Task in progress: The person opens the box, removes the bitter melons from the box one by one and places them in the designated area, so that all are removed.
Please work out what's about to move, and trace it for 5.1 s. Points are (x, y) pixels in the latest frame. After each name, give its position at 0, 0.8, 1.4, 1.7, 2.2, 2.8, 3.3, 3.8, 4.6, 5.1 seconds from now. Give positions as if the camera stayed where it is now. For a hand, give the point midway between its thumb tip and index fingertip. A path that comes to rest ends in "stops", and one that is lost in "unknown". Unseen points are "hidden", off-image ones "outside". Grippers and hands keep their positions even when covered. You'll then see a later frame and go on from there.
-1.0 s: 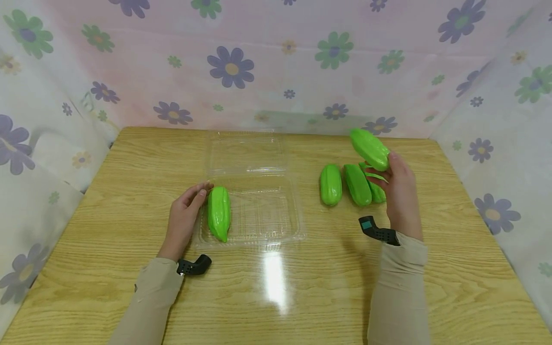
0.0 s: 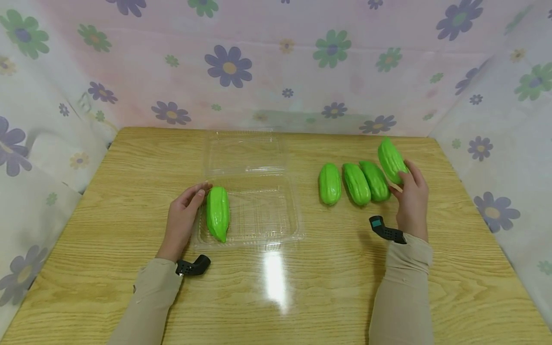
green bitter melon: (392, 161) (388, 170) (383, 175) stops
right hand: (409, 164) (406, 173) (399, 175) (398, 174) (400, 173) (411, 169) (405, 158) (379, 152) (329, 169) (293, 182)

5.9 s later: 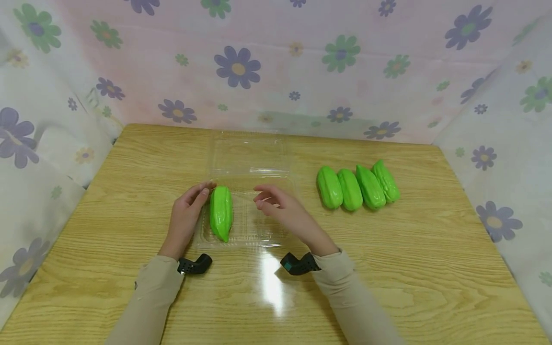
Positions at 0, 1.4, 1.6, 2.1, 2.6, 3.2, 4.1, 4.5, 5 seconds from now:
right hand: (260, 196) (225, 201) (225, 203) (226, 202) (225, 202) (222, 204) (225, 200) (229, 199) (231, 196)

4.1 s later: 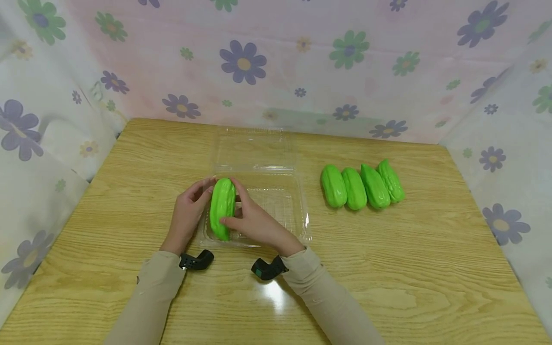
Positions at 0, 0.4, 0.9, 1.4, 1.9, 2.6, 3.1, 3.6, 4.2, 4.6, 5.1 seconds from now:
green bitter melon: (223, 208) (225, 207) (226, 203) (228, 198) (235, 191) (277, 168) (303, 161) (320, 164) (318, 174) (314, 179) (309, 186)
right hand: (229, 197) (232, 197) (234, 193) (237, 186) (246, 179) (291, 157) (316, 152) (333, 155) (329, 163) (323, 168) (318, 178)

